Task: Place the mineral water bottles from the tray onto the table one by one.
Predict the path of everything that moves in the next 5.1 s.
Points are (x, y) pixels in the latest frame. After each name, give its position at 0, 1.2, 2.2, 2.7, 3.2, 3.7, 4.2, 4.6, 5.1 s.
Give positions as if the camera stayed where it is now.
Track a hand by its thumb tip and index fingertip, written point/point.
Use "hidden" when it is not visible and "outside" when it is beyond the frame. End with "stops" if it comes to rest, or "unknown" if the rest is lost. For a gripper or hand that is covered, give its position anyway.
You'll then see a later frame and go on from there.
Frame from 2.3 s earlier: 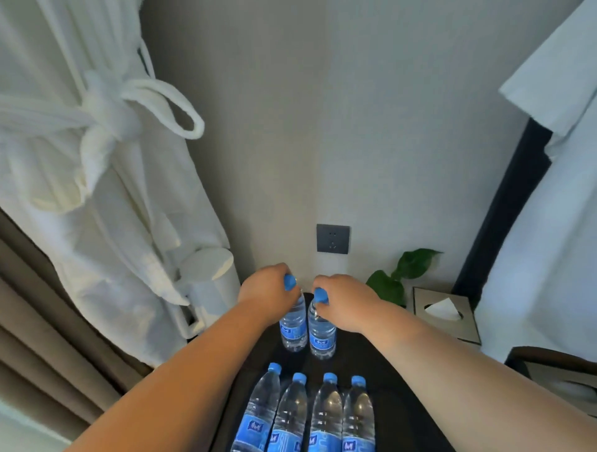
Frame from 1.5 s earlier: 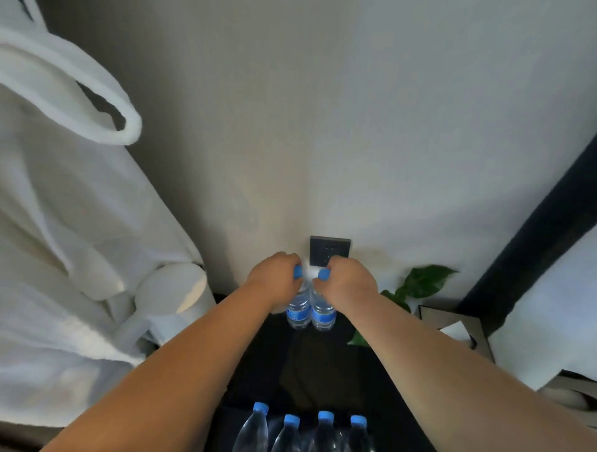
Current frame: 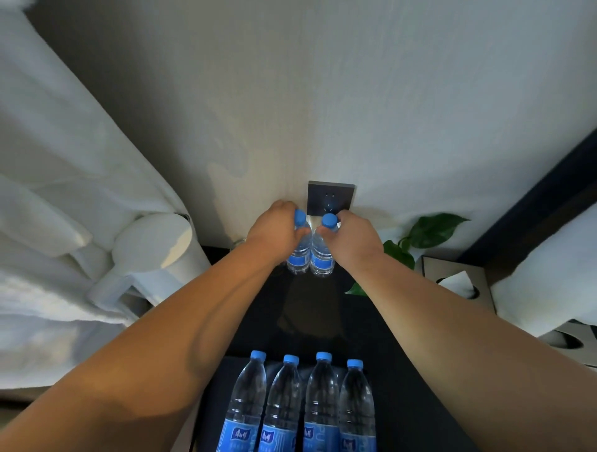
water bottle with blue cap: (298, 246) (298, 232) stops
water bottle with blue cap: (282, 413) (280, 433) (280, 407) (294, 318) (295, 283) (297, 272) (297, 272) (297, 272) (291, 257)
water bottle with blue cap: (322, 410) (320, 426) (318, 389) (329, 311) (341, 284) (352, 251) (352, 253) (352, 251) (354, 242)
water bottle with blue cap: (356, 416) (356, 416) (356, 416) (356, 416) (356, 416) (356, 416) (356, 416) (356, 416) (349, 434)
left hand: (305, 226)/(296, 215) (304, 360)/(287, 360) (296, 358)/(283, 359) (302, 306)/(296, 294) (303, 261)/(297, 253) (304, 244)/(300, 239) (302, 246)/(295, 244) (302, 248)/(293, 240) (269, 352)/(257, 345)
right hand: (323, 225)/(334, 226) (312, 357)/(329, 354) (312, 344)/(335, 351) (322, 290)/(337, 284) (338, 253)/(351, 257) (351, 221)/(365, 221) (357, 226)/(365, 222) (351, 239)/(374, 213) (340, 354)/(350, 347)

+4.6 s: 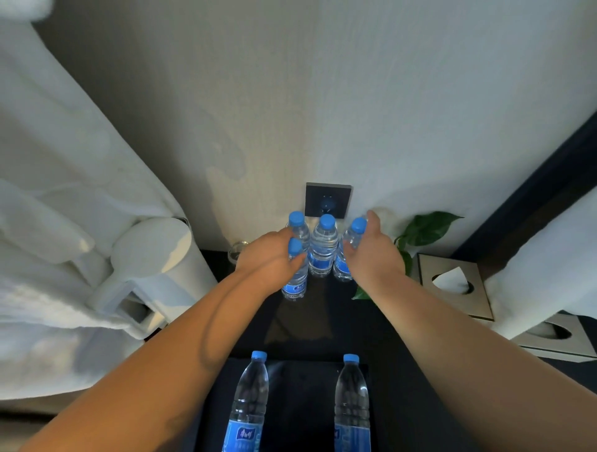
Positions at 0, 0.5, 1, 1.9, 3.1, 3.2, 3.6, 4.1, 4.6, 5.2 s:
water bottle with blue cap: (247, 410) (243, 433) (248, 438) (305, 414) (327, 285) (328, 283) (327, 279) (328, 279) (323, 276) (323, 276)
water bottle with blue cap: (352, 413) (352, 426) (348, 430) (341, 389) (349, 283) (351, 284) (351, 286) stops
left hand: (301, 249)/(292, 241) (271, 353)/(258, 347) (273, 359)/(257, 363) (315, 347)/(298, 347) (329, 260)/(324, 260) (330, 263)/(323, 261) (331, 262)/(322, 258) (337, 257)/(326, 250) (304, 219)/(299, 209) (303, 217)/(291, 213)
right hand: (349, 239)/(370, 213) (340, 353)/(350, 345) (336, 359)/(352, 361) (336, 345)/(351, 350) (351, 261)/(353, 259) (354, 259)/(357, 259) (351, 262)/(354, 254) (334, 244)/(349, 246) (317, 222)/(336, 224) (319, 227)/(338, 227)

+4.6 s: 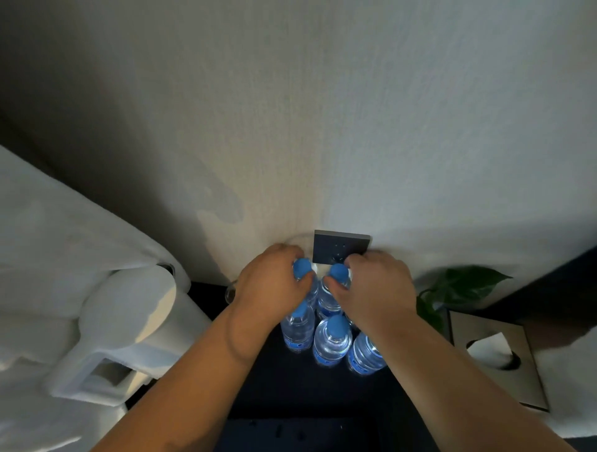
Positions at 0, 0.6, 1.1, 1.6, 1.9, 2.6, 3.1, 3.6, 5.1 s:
water bottle with blue cap: (304, 284) (303, 280) (302, 288) (302, 288) (302, 288) (309, 296) stops
water bottle with blue cap: (332, 339) (332, 339) (332, 338) (328, 353) stops
water bottle with blue cap: (298, 327) (298, 327) (297, 325) (292, 346) stops
left hand: (311, 270)/(305, 256) (310, 271)/(296, 262) (300, 322)/(297, 311) (294, 346)/(291, 339) (299, 292)/(286, 274) (315, 268)/(292, 270) (305, 272)/(301, 264) (305, 273)/(302, 264) (306, 268)/(303, 257)
right hand: (327, 275)/(349, 276) (328, 279)/(351, 279) (313, 341)/(333, 320) (315, 348)/(332, 337) (332, 276)/(342, 263) (323, 280)/(351, 276) (332, 276)/(351, 269) (333, 276)/(349, 270) (333, 279)/(349, 277)

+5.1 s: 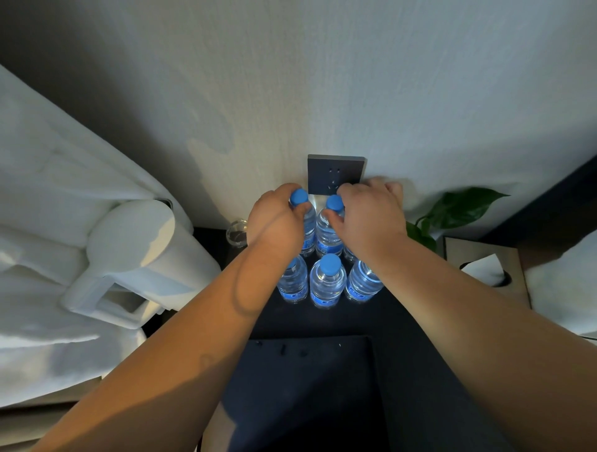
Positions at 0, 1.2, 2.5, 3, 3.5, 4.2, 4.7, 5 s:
water bottle with blue cap: (350, 252) (350, 252) (350, 252) (350, 252) (365, 229) stops
left hand: (302, 198)/(299, 189) (304, 200)/(299, 190) (303, 199)/(298, 190) (304, 192)/(292, 191) (331, 202)/(324, 205) (335, 209)/(334, 186) (333, 203)/(334, 183) (333, 205)/(327, 186)
right hand: (329, 207)/(345, 205) (329, 208)/(350, 209) (330, 206)/(346, 205) (339, 201)/(355, 198) (363, 210)/(376, 198) (361, 207)/(382, 203) (365, 208)/(373, 201) (365, 207)/(379, 203)

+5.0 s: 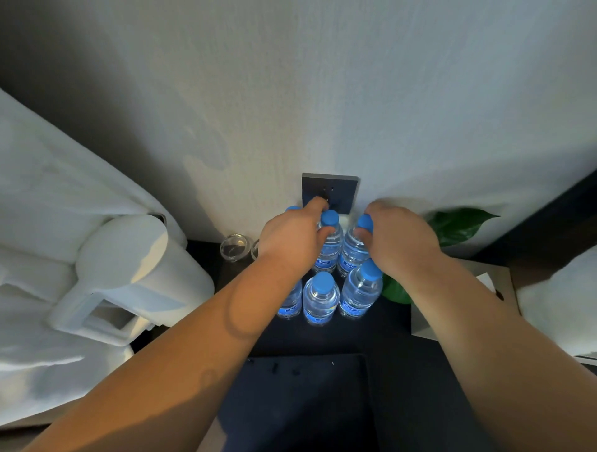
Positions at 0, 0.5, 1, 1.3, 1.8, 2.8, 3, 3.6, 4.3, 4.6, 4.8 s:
water bottle with blue cap: (320, 298) (320, 298) (320, 298) (320, 298) (318, 303) (317, 286) (317, 285) (316, 283) (315, 288) (316, 289) (318, 293)
water bottle with blue cap: (290, 298) (290, 298) (290, 298) (290, 298) (282, 300) (284, 280) (284, 278) (285, 276) (285, 279) (289, 299) (289, 299)
left hand: (327, 222)/(321, 203) (328, 221)/(317, 206) (332, 220)/(316, 210) (315, 208)/(312, 215) (290, 279)/(280, 263) (280, 257)/(287, 240) (281, 253)/(288, 237) (280, 252)/(287, 241) (290, 256)/(287, 230) (309, 263)/(303, 233) (320, 273)/(317, 245)
right hand: (358, 225)/(372, 221) (360, 225)/(373, 221) (357, 227)/(373, 210) (340, 243)/(348, 248) (316, 290)/(318, 272) (320, 262)/(327, 250) (319, 260)/(327, 248) (317, 259)/(328, 248) (314, 263)/(325, 243) (336, 265)/(349, 250) (359, 271)/(376, 263)

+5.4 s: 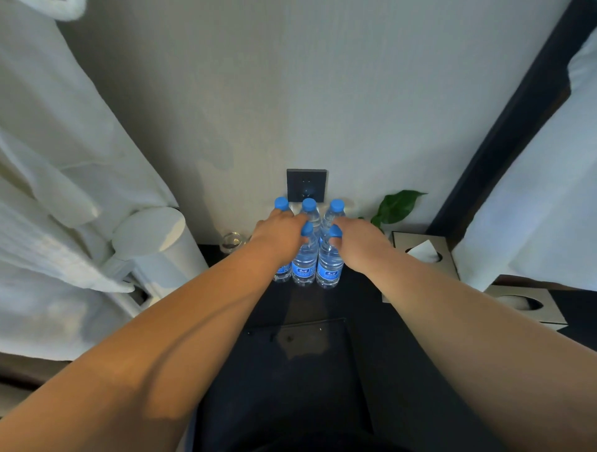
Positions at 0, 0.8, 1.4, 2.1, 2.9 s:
water bottle with blue cap: (282, 269) (282, 269) (282, 269) (282, 269) (280, 252)
left hand: (303, 235)/(301, 222) (308, 234)/(306, 221) (311, 231)/(307, 220) (309, 234)/(306, 218) (280, 231)/(276, 220)
right hand: (335, 236)/(337, 228) (333, 235)/(336, 225) (334, 232)/(337, 221) (332, 231)/(336, 218) (336, 234)/(339, 216)

